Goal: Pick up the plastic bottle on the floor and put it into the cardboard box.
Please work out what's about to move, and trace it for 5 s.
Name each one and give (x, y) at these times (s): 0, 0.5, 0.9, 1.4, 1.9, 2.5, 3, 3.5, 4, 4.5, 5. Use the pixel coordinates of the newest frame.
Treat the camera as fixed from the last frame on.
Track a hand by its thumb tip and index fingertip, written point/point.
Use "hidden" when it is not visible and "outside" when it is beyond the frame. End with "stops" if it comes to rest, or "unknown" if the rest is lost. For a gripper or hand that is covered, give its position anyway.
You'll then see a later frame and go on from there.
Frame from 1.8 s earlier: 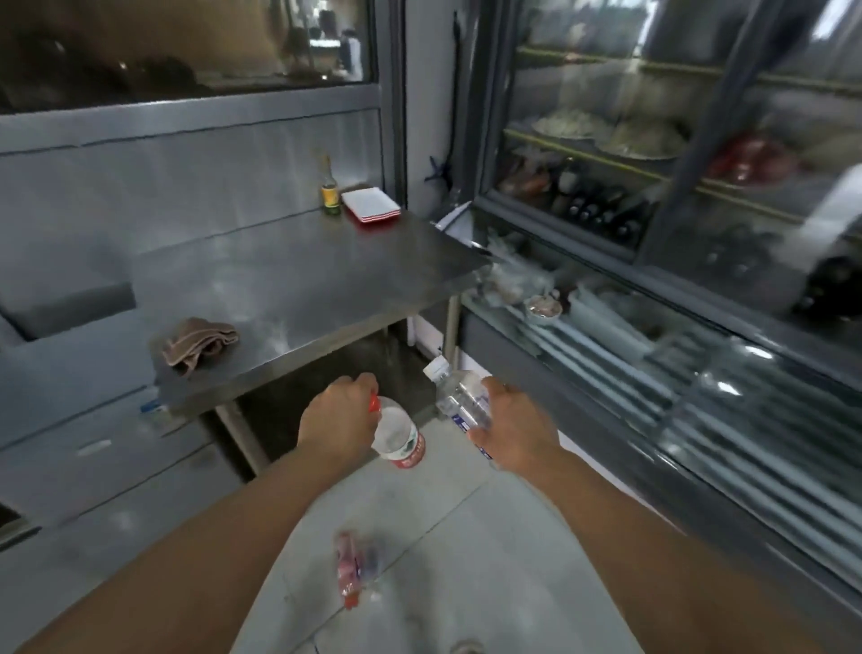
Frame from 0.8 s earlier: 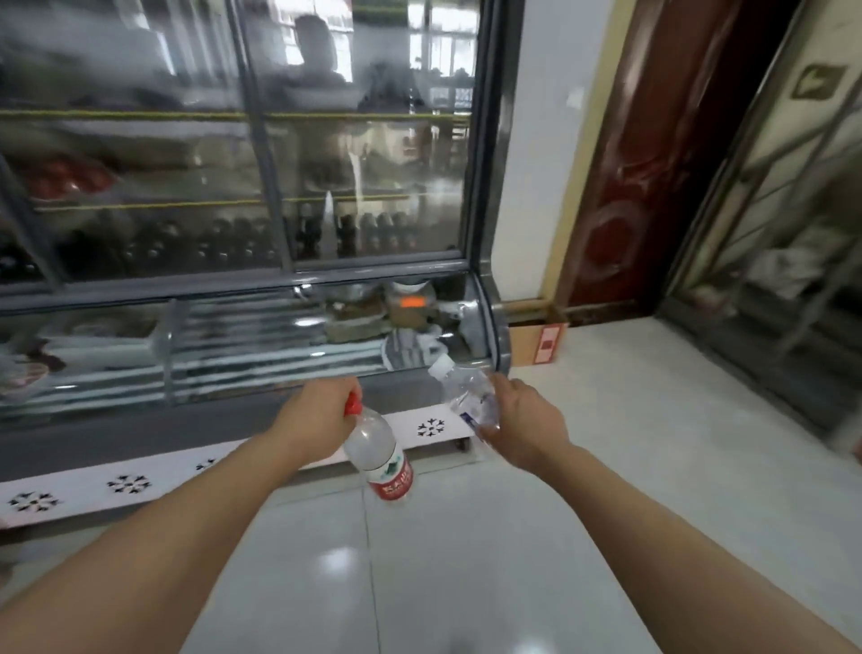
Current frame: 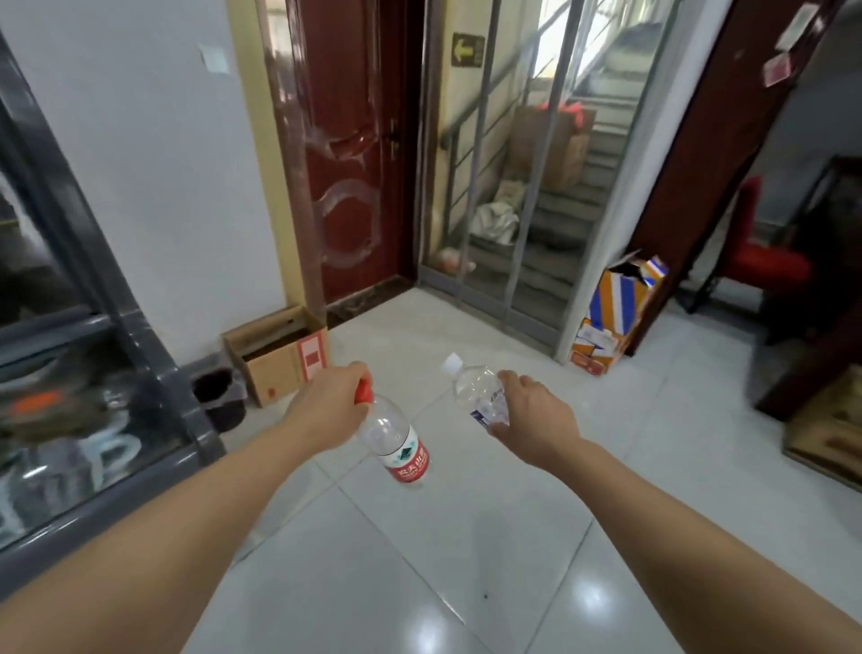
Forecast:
clear water bottle with red cap and red-white label: (393, 438) (422, 321) (419, 263) (390, 232) (363, 212) (326, 228) (301, 250) (284, 305) (281, 353) (293, 361) (297, 322)
clear water bottle with white cap and dark blue label: (482, 395) (474, 297) (451, 246) (421, 217) (379, 198) (330, 215) (292, 242) (287, 300) (295, 346) (301, 352) (301, 316)
left hand: (365, 398)/(370, 383) (411, 275)/(412, 268) (411, 226)/(411, 221) (379, 201)/(379, 200) (350, 190)/(348, 189) (307, 220)/(306, 221) (285, 247)/(281, 250) (284, 300)/(278, 303) (291, 343)/(283, 348) (305, 345)/(296, 354) (292, 320)/(278, 326)
right hand: (485, 418)/(499, 377) (481, 295)/(488, 274) (463, 238)/(463, 222) (429, 209)/(429, 197) (388, 192)/(384, 183) (335, 212)/(328, 207) (295, 238)/(287, 236) (289, 294)/(282, 295) (297, 342)/(291, 341) (303, 345)/(294, 347) (296, 318)/(282, 321)

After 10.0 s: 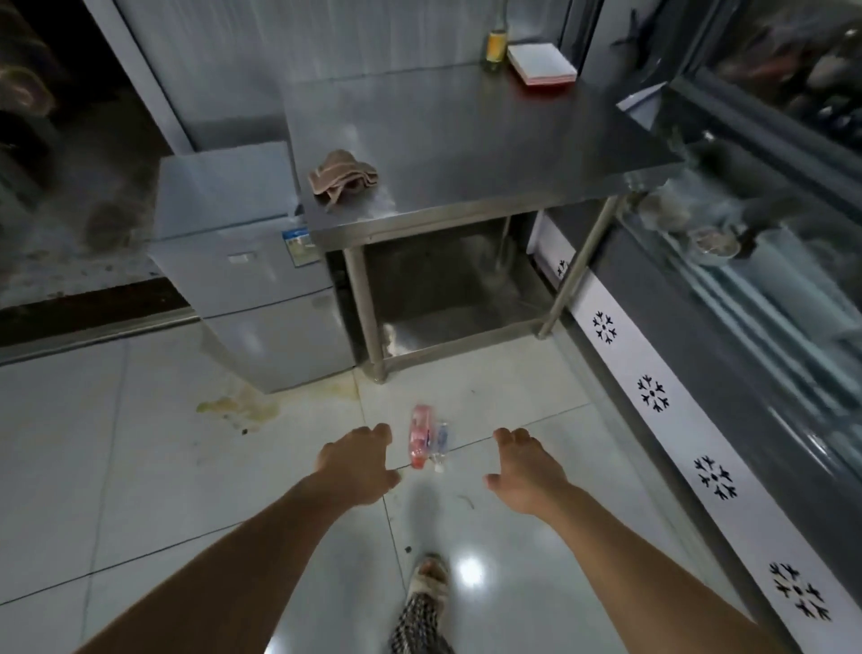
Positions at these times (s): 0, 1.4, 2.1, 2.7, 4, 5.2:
pink plastic bottle with pink label: (420, 436) (421, 432) (422, 379) (462, 322) hidden hidden
small clear plastic bottle with blue print: (440, 442) (440, 442) (461, 396) (531, 367) hidden hidden
left hand: (401, 467)/(389, 431) (430, 437)/(414, 427) (431, 387)/(412, 364) (467, 336)/(460, 301) unknown
right hand: (485, 471)/(498, 432) (431, 454)/(448, 442) (451, 412)/(474, 398) (507, 398)/(554, 379) unknown

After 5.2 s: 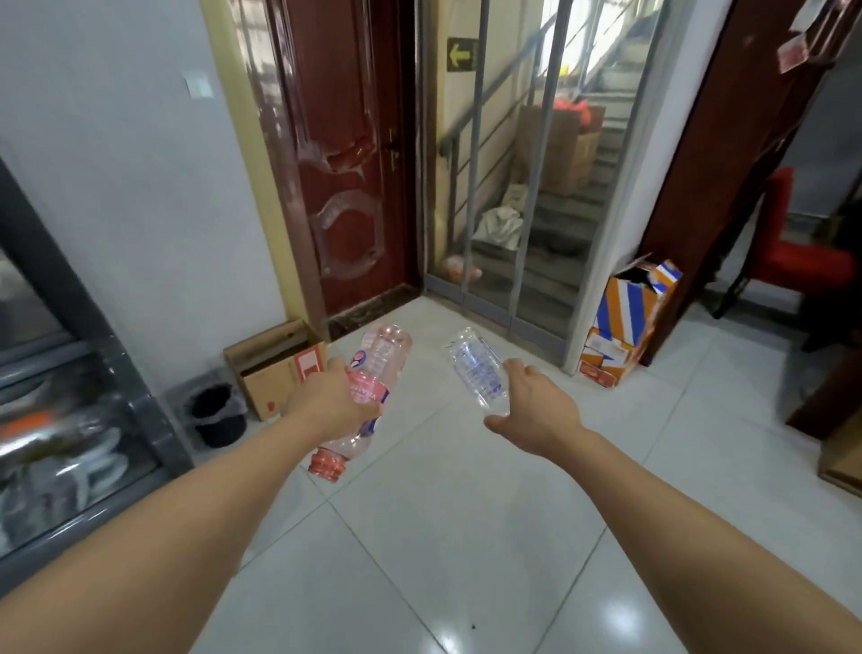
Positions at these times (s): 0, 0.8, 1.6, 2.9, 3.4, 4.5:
pink plastic bottle with pink label: (364, 396) (415, 254) (359, 220) (293, 245) (292, 288) (292, 371)
small clear plastic bottle with blue print: (480, 371) (480, 234) (393, 195) (283, 228) (281, 272) (291, 358)
left hand: (381, 405)/(348, 370) (427, 255)/(400, 243) (368, 220)/(348, 218) (297, 240)/(283, 250) (293, 282)/(288, 295) (295, 366)/(292, 379)
right hand: (481, 413)/(503, 361) (483, 256)/(493, 232) (403, 206)/(401, 193) (296, 227)/(285, 224) (291, 271)/(281, 270) (302, 357)/(289, 356)

